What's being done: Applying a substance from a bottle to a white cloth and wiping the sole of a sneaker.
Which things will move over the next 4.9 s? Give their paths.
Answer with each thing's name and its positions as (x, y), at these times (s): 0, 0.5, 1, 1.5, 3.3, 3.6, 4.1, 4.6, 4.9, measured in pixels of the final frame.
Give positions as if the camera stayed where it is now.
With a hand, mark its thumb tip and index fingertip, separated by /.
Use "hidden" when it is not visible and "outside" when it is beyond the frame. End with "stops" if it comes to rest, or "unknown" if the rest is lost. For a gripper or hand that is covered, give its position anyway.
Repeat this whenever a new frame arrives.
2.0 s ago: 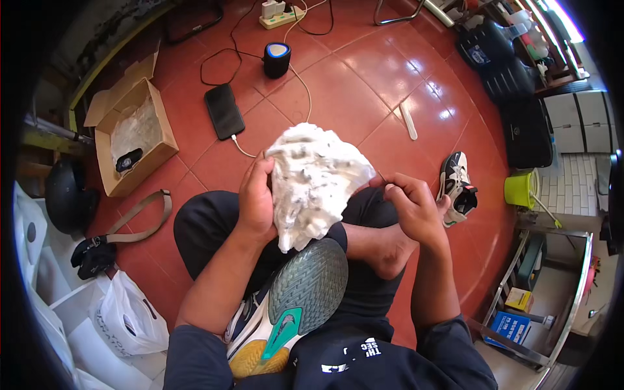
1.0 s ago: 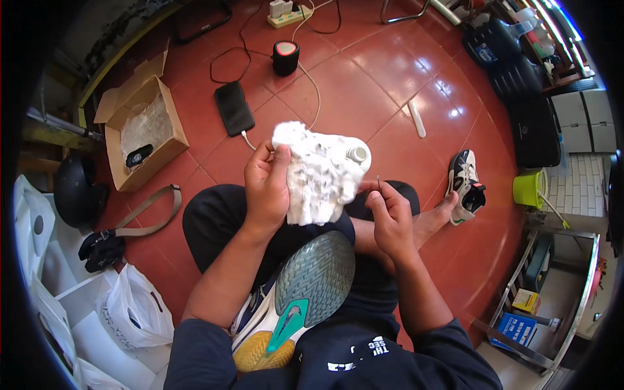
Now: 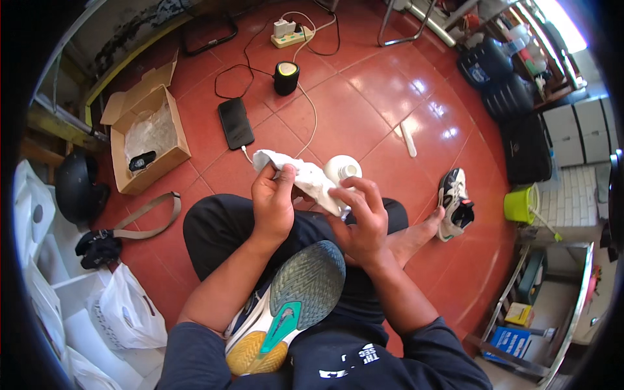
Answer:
stained white cloth: (304, 179) (358, 217) (334, 206) (332, 201) (346, 254) (349, 228) (356, 246) (338, 232) (382, 211)
thin metal pick: (350, 196) (378, 171) (367, 181) hidden hidden hidden hidden hidden hidden
left hand: (283, 161)/(297, 163) (325, 191)/(329, 156) (310, 178)/(309, 191) (316, 161)/(315, 175) (373, 238)/(376, 220) (345, 211)/(342, 202) (341, 204)/(330, 195) (338, 198)/(342, 185) (326, 181)/(317, 135)
right hand: (329, 209)/(333, 190) (357, 177)/(343, 175) (382, 190)/(362, 178) (371, 201)/(367, 212) (373, 218)/(355, 223) (344, 243)/(340, 170) (333, 211)/(326, 207) (348, 187)/(339, 200) (383, 170)/(381, 179)

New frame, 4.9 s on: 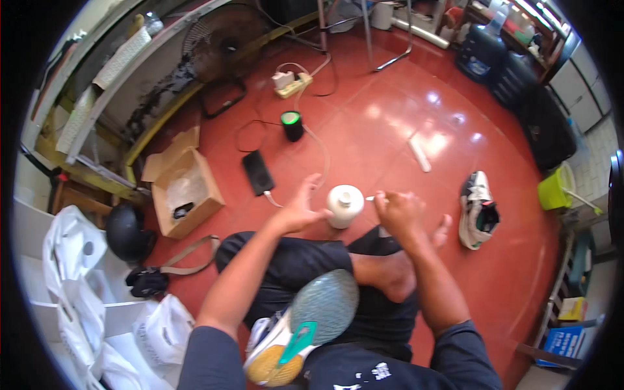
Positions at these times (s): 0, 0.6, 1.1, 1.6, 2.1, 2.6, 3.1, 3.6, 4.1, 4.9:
stained white cloth: (384, 230) (354, 193) (337, 186) (340, 160) (344, 154) (353, 199) (390, 243) (381, 265) (373, 278) (341, 294)
white plastic bottle: (344, 206) (342, 202) (331, 190) (354, 137) (365, 112) (347, 127) (340, 209) stops
left hand: (329, 213)/(316, 174) (342, 221)/(345, 185) (314, 212)/(329, 172) (290, 169)/(326, 123) (291, 145)/(340, 113) (303, 158)/(339, 111) (343, 219)/(338, 180) (326, 224)/(324, 183) (317, 276)/(325, 266) (316, 271)/(327, 264)
right hand: (375, 192)/(379, 201) (354, 189)/(363, 196) (342, 179)/(355, 189) (352, 153)/(361, 170) (353, 148)/(360, 166) (361, 144)/(356, 162) (397, 202)/(390, 216) (386, 254)/(392, 260) (374, 269)/(382, 276) (347, 286)/(364, 288)

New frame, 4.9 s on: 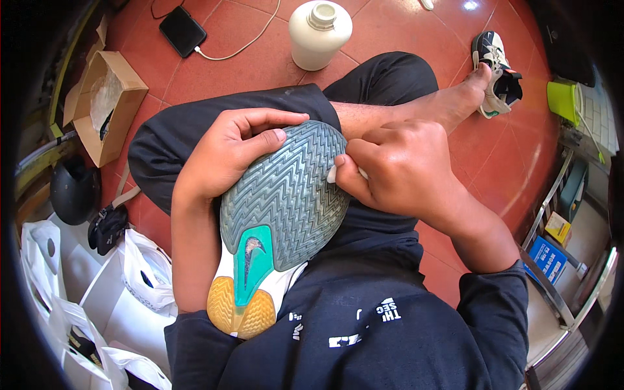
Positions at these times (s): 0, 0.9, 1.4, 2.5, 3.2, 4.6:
stained white cloth: (333, 175) (320, 172) (312, 181) (313, 188) hidden (315, 196)
right hand: (344, 160)/(371, 163) (330, 157)/(357, 157) (325, 162)/(354, 167) (327, 168)/(353, 171) (327, 160)/(358, 166) (330, 179)/(355, 185)

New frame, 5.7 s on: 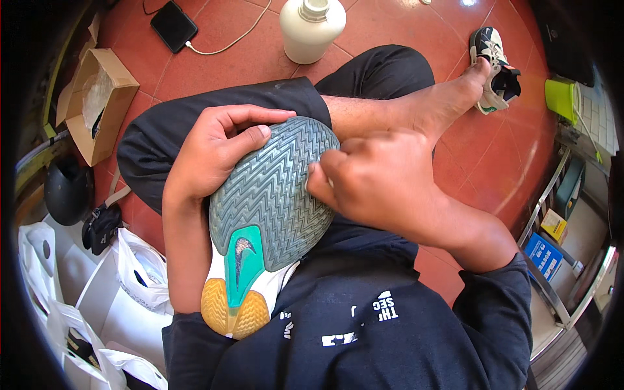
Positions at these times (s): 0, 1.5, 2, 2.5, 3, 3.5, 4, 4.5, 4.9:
stained white cloth: (311, 170) (311, 201) (311, 194) (340, 155) (313, 203) (321, 197) (330, 192) (319, 208) (326, 207)
right hand: (322, 171)/(347, 177) (326, 184)/(351, 190) (323, 175)/(351, 182) (344, 142)/(370, 152) (328, 191)/(358, 200) (328, 191)/(358, 196) (338, 184)/(369, 191) (329, 198)/(357, 213) (340, 193)/(365, 208)

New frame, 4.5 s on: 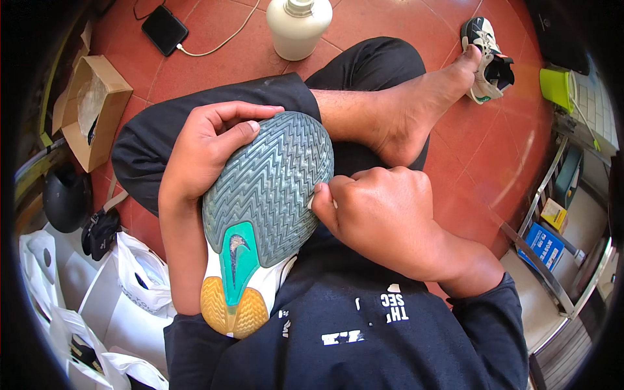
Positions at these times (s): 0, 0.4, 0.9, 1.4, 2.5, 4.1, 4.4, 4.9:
stained white cloth: (311, 203) (319, 201) (323, 198) (341, 184) (335, 183) (322, 185) stops
right hand: (321, 192)/(350, 206) (331, 186)/(358, 200) (338, 182)/(362, 197) (349, 171)/(367, 185) (344, 168)/(357, 180) (332, 170)/(360, 184) (329, 175)/(353, 189) (332, 171)/(354, 184)

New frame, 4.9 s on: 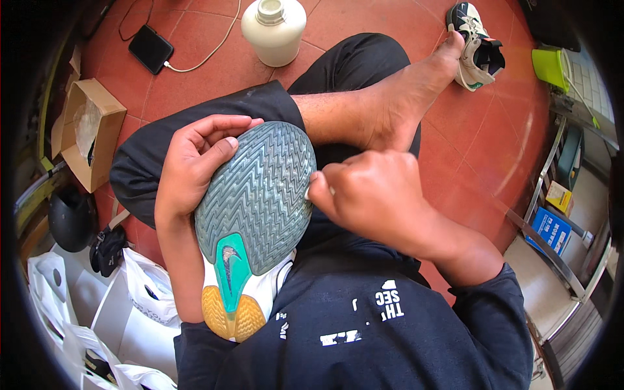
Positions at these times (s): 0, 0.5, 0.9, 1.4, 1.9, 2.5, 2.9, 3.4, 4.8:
stained white cloth: (308, 193) (305, 197) (309, 195) hidden hidden hidden (307, 197) (324, 94) (307, 193)
right hand: (319, 175)/(343, 185) (317, 183)/(343, 191) (321, 184)/(345, 192) (316, 178)/(342, 187) (313, 181)/(343, 194) (318, 179)/(347, 185) (315, 176)/(345, 176) (312, 182)/(332, 164) (311, 174)/(342, 175)

